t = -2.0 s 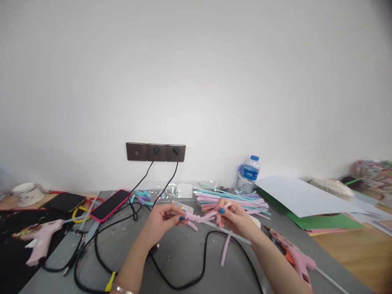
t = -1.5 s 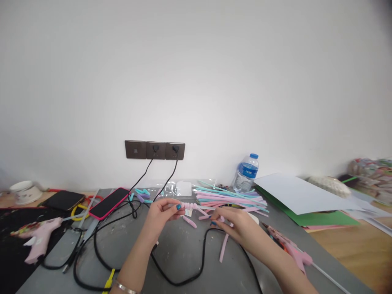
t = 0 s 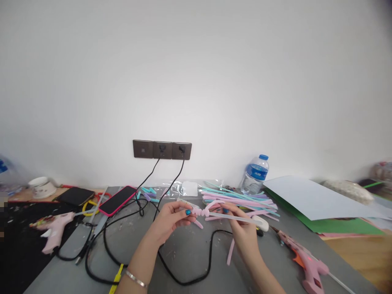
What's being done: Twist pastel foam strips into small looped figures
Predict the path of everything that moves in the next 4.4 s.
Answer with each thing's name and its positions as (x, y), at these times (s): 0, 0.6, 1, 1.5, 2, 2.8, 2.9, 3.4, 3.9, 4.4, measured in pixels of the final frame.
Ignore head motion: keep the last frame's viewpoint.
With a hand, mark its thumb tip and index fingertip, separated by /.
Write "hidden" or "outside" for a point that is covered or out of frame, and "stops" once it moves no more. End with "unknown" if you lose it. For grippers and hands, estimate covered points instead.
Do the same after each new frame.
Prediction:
pink fuzzy strip twisted into a coil: (200, 212) (201, 222) (196, 208) (194, 205) (195, 205) (196, 211) (197, 210) (200, 206) (200, 205) (199, 208)
translucent glue stick: (225, 216) (228, 238) (220, 210) (217, 203) (215, 209) (219, 220) (219, 215) (218, 205) (216, 203) (211, 203)
left hand: (191, 210)/(191, 209) (194, 214)/(193, 215) (185, 203)/(184, 204) (184, 203)/(183, 202) (186, 203)/(186, 203) (191, 210)/(191, 208) (193, 211)/(192, 208) (192, 208)/(193, 207) (194, 207)/(192, 206) (197, 211)/(196, 212)
right hand: (225, 210)/(218, 207) (219, 232)/(213, 250) (221, 249)/(209, 249) (209, 215)/(201, 217) (215, 196)/(214, 188) (201, 207)/(200, 211) (200, 207)/(200, 211) (204, 204)/(203, 204) (204, 204)/(203, 202) (201, 207)/(200, 208)

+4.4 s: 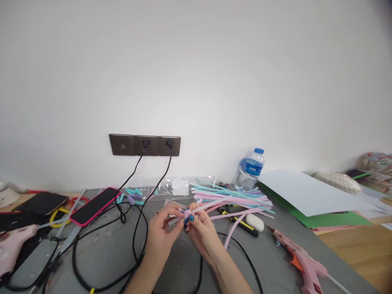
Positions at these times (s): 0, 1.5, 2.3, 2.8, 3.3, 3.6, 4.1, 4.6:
pink fuzzy strip twisted into a coil: (187, 215) (186, 224) (202, 263) (184, 212) (186, 214) (186, 211) (177, 214) (175, 211)
translucent glue stick: (202, 208) (212, 218) (236, 281) (201, 208) (199, 209) (194, 208) (168, 214) (164, 211)
left hand: (184, 218)/(183, 219) (183, 226)/(176, 226) (194, 269)/(186, 259) (179, 215)/(174, 215) (181, 217)/(177, 217) (179, 217)/(175, 217) (173, 215)/(173, 214) (172, 211)/(171, 211)
right hand: (190, 214)/(189, 214) (183, 236)/(186, 253) (205, 231)/(208, 235) (199, 229)/(199, 239) (201, 217)/(200, 224) (194, 201)/(196, 204) (176, 204)/(180, 208) (178, 203)/(182, 205)

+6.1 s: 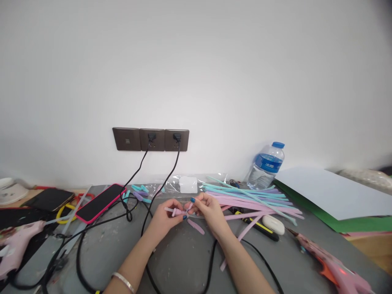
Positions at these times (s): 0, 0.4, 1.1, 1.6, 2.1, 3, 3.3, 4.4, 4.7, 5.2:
pink fuzzy strip twisted into a coil: (180, 212) (179, 210) (179, 209) (172, 206) (163, 200) (180, 215) (175, 211) (171, 211) stops
translucent glue stick: (193, 216) (190, 214) (188, 214) (177, 210) hidden hidden hidden hidden hidden hidden
left hand: (185, 216)/(182, 213) (183, 214)/(180, 211) (184, 214)/(182, 208) (174, 212)/(172, 207) (168, 205)/(166, 198) (185, 220)/(187, 213) (179, 214)/(182, 210) (178, 211)/(180, 206) (179, 213)/(181, 208) (181, 214)/(182, 209)
right hand: (191, 197)/(196, 204) (193, 197)/(197, 205) (191, 198)/(193, 199) (181, 213)/(181, 212) (184, 204)/(181, 203) (190, 201)/(187, 203) (189, 202)/(186, 203) (185, 210)/(183, 214) stops

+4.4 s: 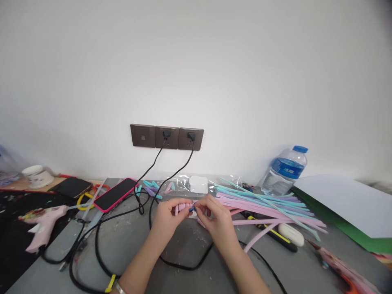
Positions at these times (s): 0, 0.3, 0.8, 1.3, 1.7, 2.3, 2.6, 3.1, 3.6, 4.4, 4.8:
pink fuzzy strip twisted into a coil: (184, 207) (184, 209) (183, 209) (185, 210) (184, 209) (186, 213) (188, 218) (187, 218) (188, 221) (194, 205) (195, 203)
left hand: (191, 208)/(193, 203) (191, 210)/(193, 205) (194, 211)/(195, 206) (194, 211)/(195, 207) (189, 212)/(193, 205) (196, 217)/(198, 211) (200, 224)/(204, 217) (195, 221)/(200, 215) (196, 226)/(201, 219) (187, 207)/(187, 206) (191, 209)/(187, 209)
right hand: (198, 207)/(196, 211) (195, 208)/(194, 211) (196, 208)/(196, 210) (196, 210)/(195, 211) (196, 211)/(195, 211) (196, 212)/(197, 214) (197, 219)/(199, 221) (195, 219)/(194, 222) (194, 222)/(193, 221) (201, 209)/(198, 210) (202, 202)/(203, 202)

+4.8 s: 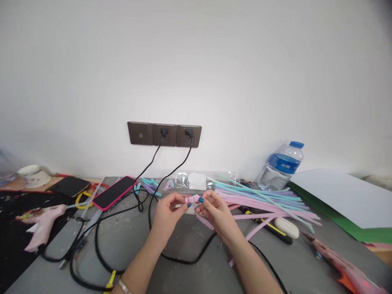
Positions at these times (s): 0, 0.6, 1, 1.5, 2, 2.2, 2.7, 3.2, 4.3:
pink fuzzy strip twisted into a coil: (193, 199) (193, 199) (193, 198) (193, 199) (195, 203) (194, 204) (191, 206) (187, 206) (195, 206)
left hand: (189, 205)/(185, 205) (190, 201)/(186, 203) (190, 202)/(185, 201) (188, 204)/(191, 201) (192, 207)/(193, 206) (191, 207)/(193, 207) (191, 210)/(192, 210) (188, 208)/(189, 199) (188, 206)/(185, 200)
right hand: (200, 198)/(202, 198) (198, 200)/(197, 202) (199, 199)/(198, 202) (199, 198)/(198, 199) (198, 200)/(199, 208) (196, 202)/(198, 210) (194, 204)/(199, 212) (192, 206)/(195, 209) (193, 204)/(195, 206)

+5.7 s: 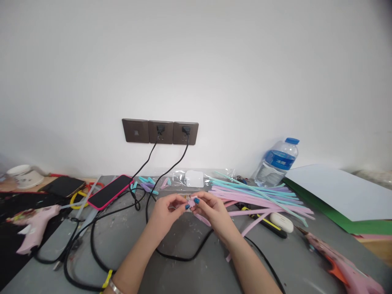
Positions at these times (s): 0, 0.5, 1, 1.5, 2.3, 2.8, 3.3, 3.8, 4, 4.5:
pink fuzzy strip twisted into a coil: (192, 203) (193, 198) (189, 206) (190, 206) (189, 211) (193, 210) (189, 207) stops
left hand: (186, 206)/(189, 206) (188, 205)/(190, 207) (188, 202)/(187, 203) (190, 202)/(188, 201) (189, 204)/(188, 209) (192, 200)/(192, 204) (190, 205)/(189, 209) (187, 203)/(189, 202) (188, 204)/(190, 204) (189, 200)/(191, 201)
right hand: (195, 198)/(190, 198) (194, 199)/(193, 196) (188, 203)/(185, 201) (192, 200)/(188, 199) (187, 205)/(187, 205) (193, 198)/(194, 198) (190, 202)/(186, 203) (190, 201)/(188, 202) (191, 204)/(187, 202) (193, 196)/(193, 200)

